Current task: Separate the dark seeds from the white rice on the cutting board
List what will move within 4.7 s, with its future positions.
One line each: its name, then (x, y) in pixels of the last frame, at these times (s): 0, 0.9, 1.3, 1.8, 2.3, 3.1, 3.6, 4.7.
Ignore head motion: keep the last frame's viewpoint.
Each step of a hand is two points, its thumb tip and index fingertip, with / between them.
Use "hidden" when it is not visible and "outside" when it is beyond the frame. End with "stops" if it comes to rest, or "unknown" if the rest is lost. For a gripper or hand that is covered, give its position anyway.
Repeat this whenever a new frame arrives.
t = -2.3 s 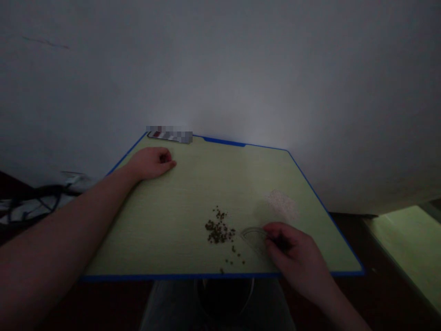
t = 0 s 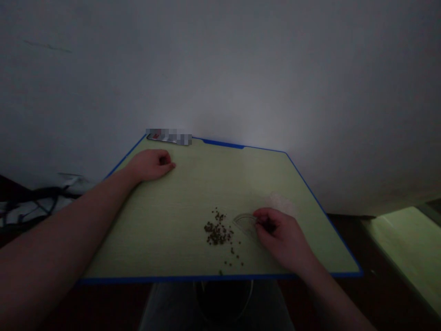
clear plastic protractor: (248, 224) (237, 214) (235, 215) (245, 205) (235, 183) (267, 202) (277, 204) (276, 210)
right hand: (259, 224)/(252, 219) (248, 215)/(240, 210) (246, 215)/(238, 210) (256, 206)/(250, 199) (244, 179)/(239, 181) (275, 200)/(274, 210) (288, 202)/(288, 212) (284, 210)/(276, 208)

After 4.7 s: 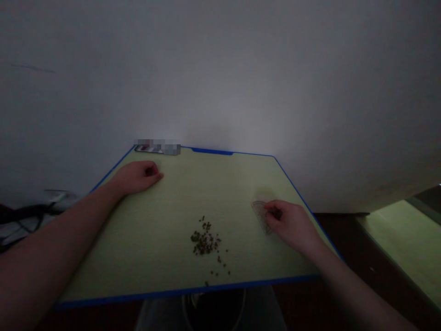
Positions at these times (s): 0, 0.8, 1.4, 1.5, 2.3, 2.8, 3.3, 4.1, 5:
clear plastic protractor: (262, 214) (254, 218) (241, 237) (241, 235) (242, 252) (234, 252) (226, 258) (222, 271) (229, 276)
right hand: (269, 214)/(261, 212) (262, 218)/(254, 214) (252, 233)/(235, 228) (253, 232)/(235, 226) (253, 243)/(235, 240) (247, 243)/(230, 239) (238, 250)/(218, 249) (234, 261)/(213, 262) (240, 265)/(221, 265)

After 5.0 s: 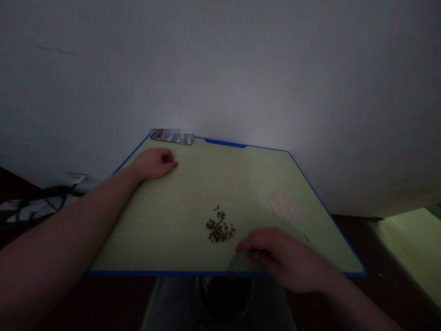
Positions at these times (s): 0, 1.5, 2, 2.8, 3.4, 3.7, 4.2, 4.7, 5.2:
clear plastic protractor: (245, 264) (252, 231) (251, 228) (251, 226) (251, 227) (250, 228) (254, 231) (257, 229) (253, 238)
right hand: (256, 254)/(236, 253) (263, 225)/(247, 222) (262, 223)/(247, 218) (262, 219)/(247, 216) (263, 220)/(248, 216) (262, 221)/(247, 218) (267, 226)/(251, 222) (267, 224)/(253, 220) (266, 233)/(251, 229)

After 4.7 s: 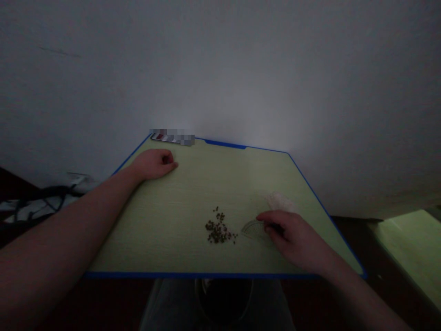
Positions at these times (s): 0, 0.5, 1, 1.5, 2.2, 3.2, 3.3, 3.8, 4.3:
clear plastic protractor: (257, 230) (253, 239) (250, 237) (249, 244) (247, 244) (249, 256) (249, 251) (246, 248) (250, 243)
right hand: (267, 225)/(253, 221) (267, 234)/(251, 230) (263, 231)/(248, 228) (263, 236)/(248, 234) (260, 238)/(244, 235) (264, 255)/(247, 247) (263, 251)/(248, 240) (261, 257)/(244, 242) (265, 250)/(249, 238)

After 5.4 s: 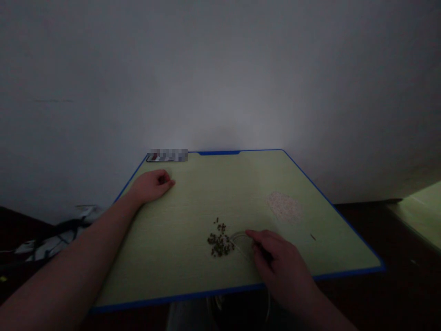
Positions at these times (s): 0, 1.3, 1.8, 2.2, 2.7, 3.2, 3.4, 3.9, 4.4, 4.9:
clear plastic protractor: (245, 244) (277, 212) (244, 217) (266, 221) (263, 224) (256, 225) (259, 211) (241, 202) (242, 213) (241, 222)
right hand: (257, 246)/(242, 234) (282, 215)/(277, 204) (254, 218)/(244, 206) (275, 223)/(265, 211) (271, 223)/(261, 212) (266, 224)/(255, 212) (269, 212)/(259, 202) (251, 203)/(241, 194) (257, 215)/(243, 211) (259, 228)/(244, 225)

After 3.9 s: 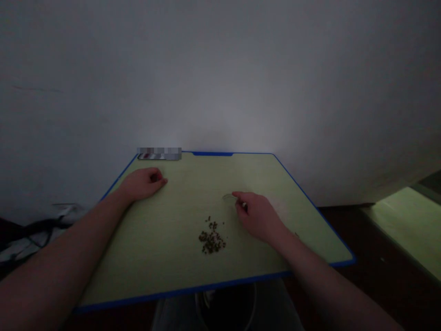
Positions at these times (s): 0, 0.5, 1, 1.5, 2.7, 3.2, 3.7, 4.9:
clear plastic protractor: (232, 202) (233, 212) (231, 221) (244, 268) hidden (231, 261) (240, 236) (236, 254)
right hand: (242, 203)/(233, 194) (248, 215)/(234, 210) (249, 227)/(234, 224) (266, 268)/(249, 264) (273, 287)/(251, 283) (258, 264)/(238, 260) (259, 245)/(243, 236) (261, 258)/(240, 252)

